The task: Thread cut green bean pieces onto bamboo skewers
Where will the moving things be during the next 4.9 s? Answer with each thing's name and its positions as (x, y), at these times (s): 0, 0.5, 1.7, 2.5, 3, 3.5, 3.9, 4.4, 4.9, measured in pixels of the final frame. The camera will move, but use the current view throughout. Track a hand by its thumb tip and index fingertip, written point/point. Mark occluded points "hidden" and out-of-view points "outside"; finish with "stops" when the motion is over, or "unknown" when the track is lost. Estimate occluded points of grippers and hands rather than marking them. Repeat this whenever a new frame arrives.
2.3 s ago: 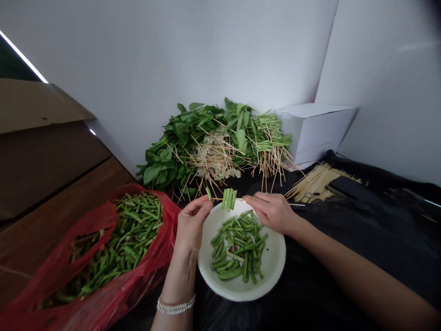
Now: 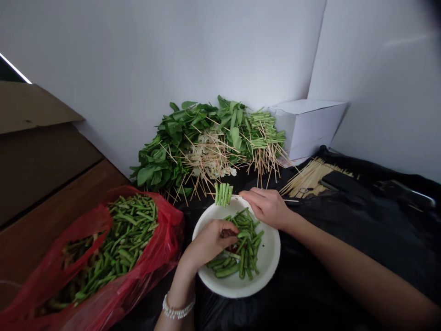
green bean piece: hidden (206, 197) (208, 195) (214, 191) (213, 192) (215, 189) (214, 191) (212, 196) (212, 197)
left hand: (238, 239)/(242, 237) (208, 203)/(206, 199) (210, 204)/(206, 200) (233, 228)/(231, 228) (242, 251)/(244, 247) (235, 232)/(240, 232) (212, 204)/(211, 198) (207, 202)/(204, 196) (207, 202)/(201, 196)

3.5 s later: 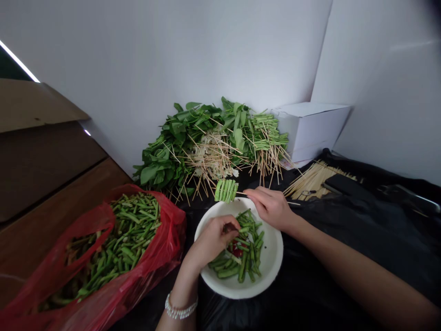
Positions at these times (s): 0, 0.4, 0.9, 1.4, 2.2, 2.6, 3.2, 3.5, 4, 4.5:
bamboo skewer with green beans: (234, 191) (233, 194) (232, 197) (232, 198) (232, 199) (231, 199) (231, 199) (213, 190) (269, 145) (267, 143)
green bean piece: (222, 189) (220, 193) (219, 197) (219, 197) (219, 198) (218, 199) (217, 198) (195, 193) hidden hidden
green bean piece: (218, 189) (217, 192) (215, 196) (215, 197) (216, 198) (215, 199) (213, 199) (192, 194) hidden hidden
green bean piece: hidden (213, 196) (207, 195) (207, 194) (209, 195) (208, 195) (210, 198) (189, 194) hidden hidden
left hand: (237, 233)/(242, 233) (215, 204)/(214, 198) (210, 202)/(207, 196) (210, 202)/(204, 196) (212, 203)/(207, 197) (212, 202)/(206, 200) (223, 207)/(221, 202) (207, 200)/(204, 197) (225, 207)/(224, 201) (225, 207)/(224, 202)
right hand: (252, 198)/(243, 194) (253, 200)/(242, 196) (252, 202)/(240, 198) (252, 203)/(240, 199) (252, 203)/(240, 200) (252, 203)/(240, 200) (251, 202)/(240, 198) (261, 185)/(253, 183) (274, 170)/(271, 174) (269, 171)/(266, 172)

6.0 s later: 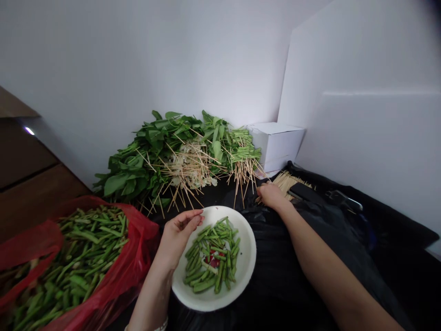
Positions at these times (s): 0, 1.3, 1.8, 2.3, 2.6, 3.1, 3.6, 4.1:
bamboo skewer: hidden (250, 204) (251, 209) (253, 210) (254, 212) (251, 212) (248, 215) (242, 213)
green bean piece: hidden (206, 217) (198, 214) (198, 212) (200, 213) (199, 211) (200, 212) (209, 213)
left hand: (204, 218)/(203, 213) (206, 223)/(207, 220) (200, 219)/(198, 211) (200, 219)/(196, 212) (202, 221)/(198, 214) (200, 218)/(197, 212) (201, 221)/(197, 216) (209, 245)/(214, 241)
right hand: (264, 194)/(259, 196) (232, 206)/(219, 200) (226, 216)/(215, 209) (225, 217)/(215, 211) (225, 219)/(214, 213) (224, 216)/(215, 214) (224, 220)/(215, 218) (225, 215)/(216, 215)

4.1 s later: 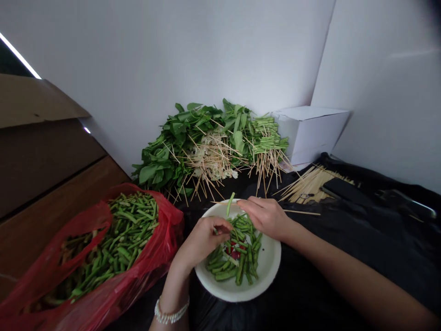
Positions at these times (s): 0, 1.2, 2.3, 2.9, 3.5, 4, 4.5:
green bean piece: (229, 204) (231, 205) (231, 204) (228, 208) (223, 203) (230, 208) (237, 197)
green bean piece: hidden (210, 205) (212, 203) (221, 205) (220, 201) (227, 208) (234, 198)
left hand: (229, 236)/(234, 232) (211, 204)/(212, 197) (214, 206)/(213, 199) (222, 212)/(218, 207) (222, 211)/(219, 206) (231, 218)/(228, 210) (223, 257)/(237, 256)

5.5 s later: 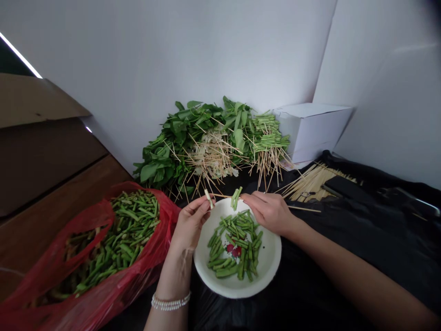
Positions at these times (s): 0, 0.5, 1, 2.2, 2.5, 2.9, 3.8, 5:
pale green bean piece: (208, 198) (206, 197) (211, 198) (228, 198) (228, 198) (229, 195) (229, 197) (228, 199)
left hand: (212, 203)/(211, 197) (208, 201)/(208, 193) (213, 203)/(213, 197) (241, 254)/(250, 253) (234, 261)/(248, 255) (241, 245)/(243, 244) (206, 199)/(208, 194) (213, 202)/(211, 197)

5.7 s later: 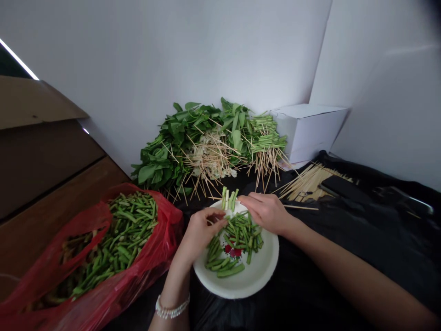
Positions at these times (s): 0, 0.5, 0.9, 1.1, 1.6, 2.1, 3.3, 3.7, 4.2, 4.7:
green bean piece: (232, 200) (230, 200) (230, 200) (230, 200) (231, 199) (233, 194) (230, 204) (229, 206) stops
green bean piece: (224, 197) (223, 198) (223, 198) (223, 199) (224, 197) (226, 192) (222, 201) (221, 204) stops
green bean piece: hidden hidden hidden hidden hidden (216, 204) (205, 195) (204, 200) (205, 202) (211, 196)
left hand: (227, 222)/(227, 218) (229, 241)/(236, 231) (223, 226)/(229, 226) (233, 245)/(246, 243) (236, 242)/(239, 240) (219, 210)/(216, 208) (204, 200)/(205, 195) (204, 198)/(210, 197) (204, 197)/(212, 201) (209, 201)/(210, 198)

